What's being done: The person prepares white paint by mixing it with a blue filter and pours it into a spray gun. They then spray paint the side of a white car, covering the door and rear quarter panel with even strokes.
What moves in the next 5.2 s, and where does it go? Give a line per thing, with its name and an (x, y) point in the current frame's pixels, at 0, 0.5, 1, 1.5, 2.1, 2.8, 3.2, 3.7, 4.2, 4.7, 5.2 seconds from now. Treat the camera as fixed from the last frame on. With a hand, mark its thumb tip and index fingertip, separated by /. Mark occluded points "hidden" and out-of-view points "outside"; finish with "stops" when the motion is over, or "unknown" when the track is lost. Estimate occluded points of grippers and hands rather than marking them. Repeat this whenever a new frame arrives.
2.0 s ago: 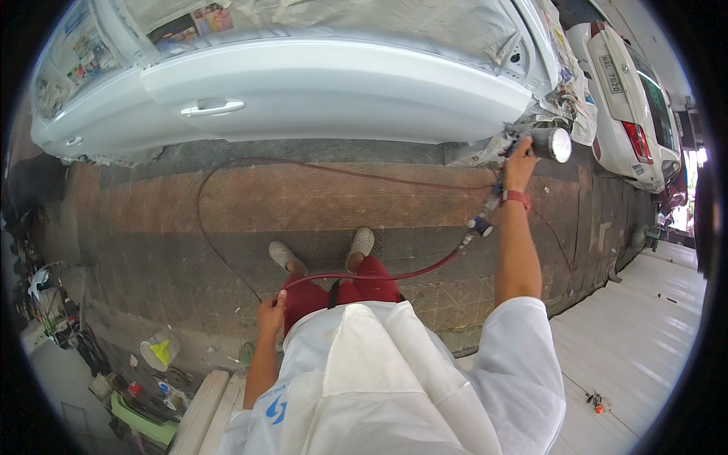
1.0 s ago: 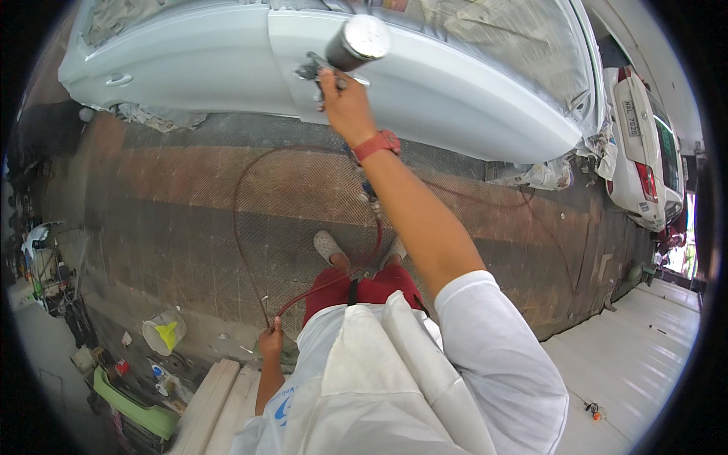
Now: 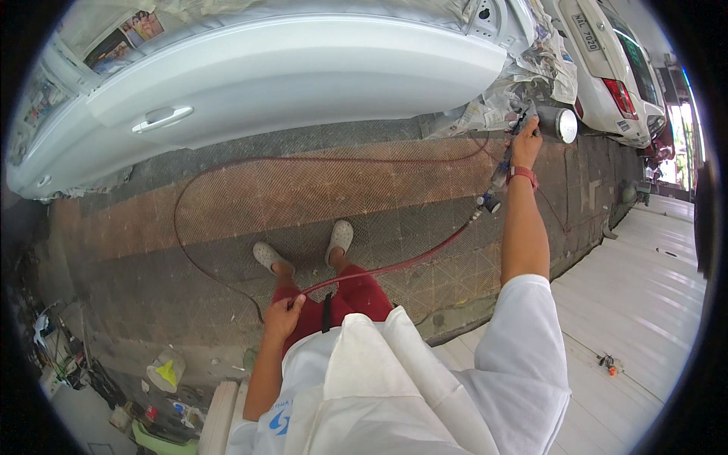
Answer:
paint spray gun with metal cup: (539, 122) (418, 118) (147, 139) (244, 116) (492, 133) (417, 126) (203, 143) (186, 140) (430, 139) (509, 144) (368, 145)
red air hose: (387, 268) (317, 285) (252, 297) (279, 293) (368, 279) (319, 286) (264, 302) (267, 302) (327, 292) (347, 245) (290, 255)
left hand: (302, 297)/(294, 307) (249, 323)/(253, 338) (225, 357)/(236, 368) (234, 340)/(240, 350) (298, 308)/(288, 314) (257, 325)/(258, 336) (225, 349)/(235, 360) (225, 347)/(229, 354) (261, 314)/(256, 313) (286, 267)/(278, 268) (242, 254)/(238, 253)
right hand: (533, 115)/(518, 128) (405, 123)/(398, 128) (135, 163)/(148, 144) (227, 137)/(239, 129) (483, 136)/(477, 143) (400, 133)/(402, 136) (187, 162)/(202, 145) (175, 157)/(190, 150) (418, 145)/(412, 156) (502, 134)/(495, 140) (366, 146)/(359, 146)

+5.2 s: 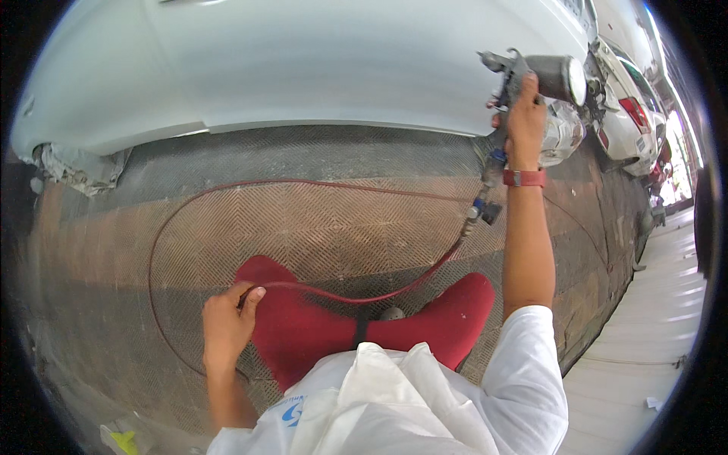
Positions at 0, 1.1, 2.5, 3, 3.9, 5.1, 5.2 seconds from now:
paint spray gun with metal cup: (529, 78) (400, 11) (488, 94) (202, 49) (549, 128) (384, 89) (330, 80)
red air hose: (366, 300) (332, 322) (343, 306) (254, 322) (424, 287) (307, 304) (290, 308)
left hand: (264, 292)/(253, 291) (226, 330)/(223, 328) (242, 294)/(237, 293) (159, 363)/(165, 359) (351, 279)/(340, 277) (219, 293)/(205, 284) (207, 301)/(194, 294)
right hand: (532, 75)/(506, 91) (383, 11)/(375, 45) (488, 99)/(464, 115) (179, 58)/(194, 73) (544, 128)/(528, 142) (373, 95)/(362, 113) (315, 90)/(313, 105)

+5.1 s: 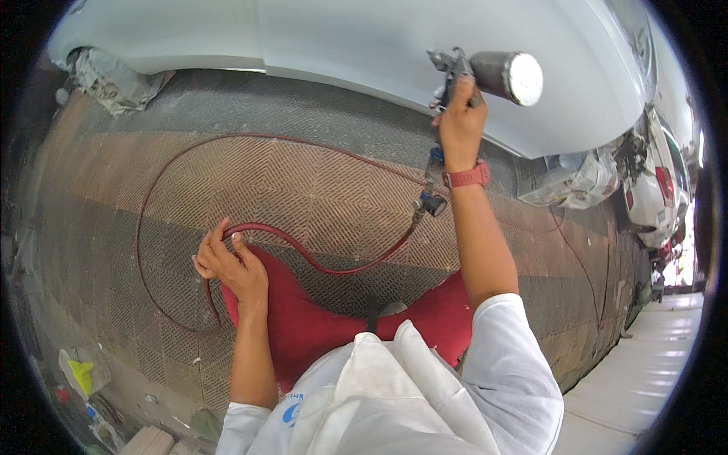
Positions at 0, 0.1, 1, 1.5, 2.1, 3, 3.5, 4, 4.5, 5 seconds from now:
paint spray gun with metal cup: (474, 75) (429, 48) (529, 122) (600, 195) (547, 154) (308, 47) (524, 146) (583, 195) (534, 167) (365, 78)
red air hose: (330, 272) (311, 272) (383, 277) (474, 272) (397, 266) (282, 283) (395, 275) (458, 259) (391, 257) (291, 269)
left hand: (236, 235)/(222, 222) (219, 241)/(205, 230) (304, 231)/(296, 219) (408, 260)/(406, 244) (305, 238)/(296, 224) (202, 258)/(189, 251) (323, 245)/(322, 231) (383, 257)/(385, 239) (296, 249)/(287, 235) (218, 264)/(208, 253)
right hand: (465, 76)/(444, 91) (413, 51)/(401, 67) (521, 124)/(503, 136) (599, 189)/(584, 192) (542, 153)/(527, 156) (291, 56)/(295, 61) (517, 149)/(503, 157) (582, 188)/(572, 192) (526, 164)/(514, 165) (346, 86)/(349, 82)

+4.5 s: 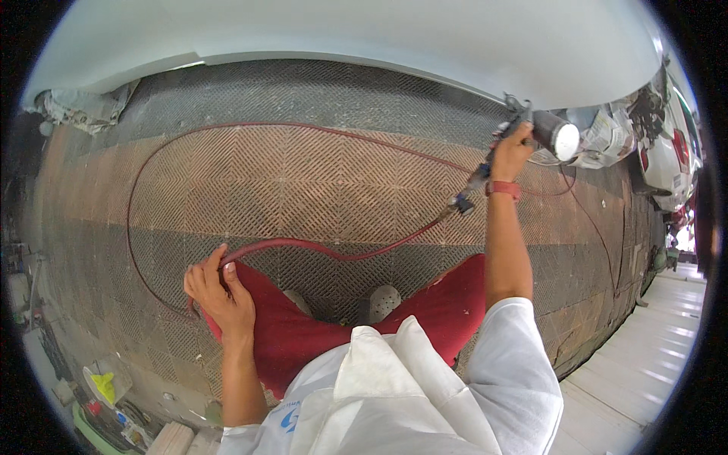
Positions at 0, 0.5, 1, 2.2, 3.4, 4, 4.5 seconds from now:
paint spray gun with metal cup: (535, 125) (286, 46) (258, 50) (570, 157) (251, 68) (513, 139) (557, 165)
red air hose: (344, 257) (234, 280) (240, 295) (383, 246) (238, 280) (358, 267) (365, 231)
left hand: (230, 262)/(222, 247) (167, 284)/(160, 272) (165, 282)/(161, 271) (265, 284)/(262, 264) (179, 292)/(173, 280) (268, 274)/(266, 257) (254, 295)/(248, 277)
right hand: (524, 122)/(509, 124) (262, 63)/(274, 55) (237, 63)/(251, 62) (569, 142)/(565, 149) (235, 82)/(247, 80) (505, 139)/(493, 145) (561, 150)/(540, 151)

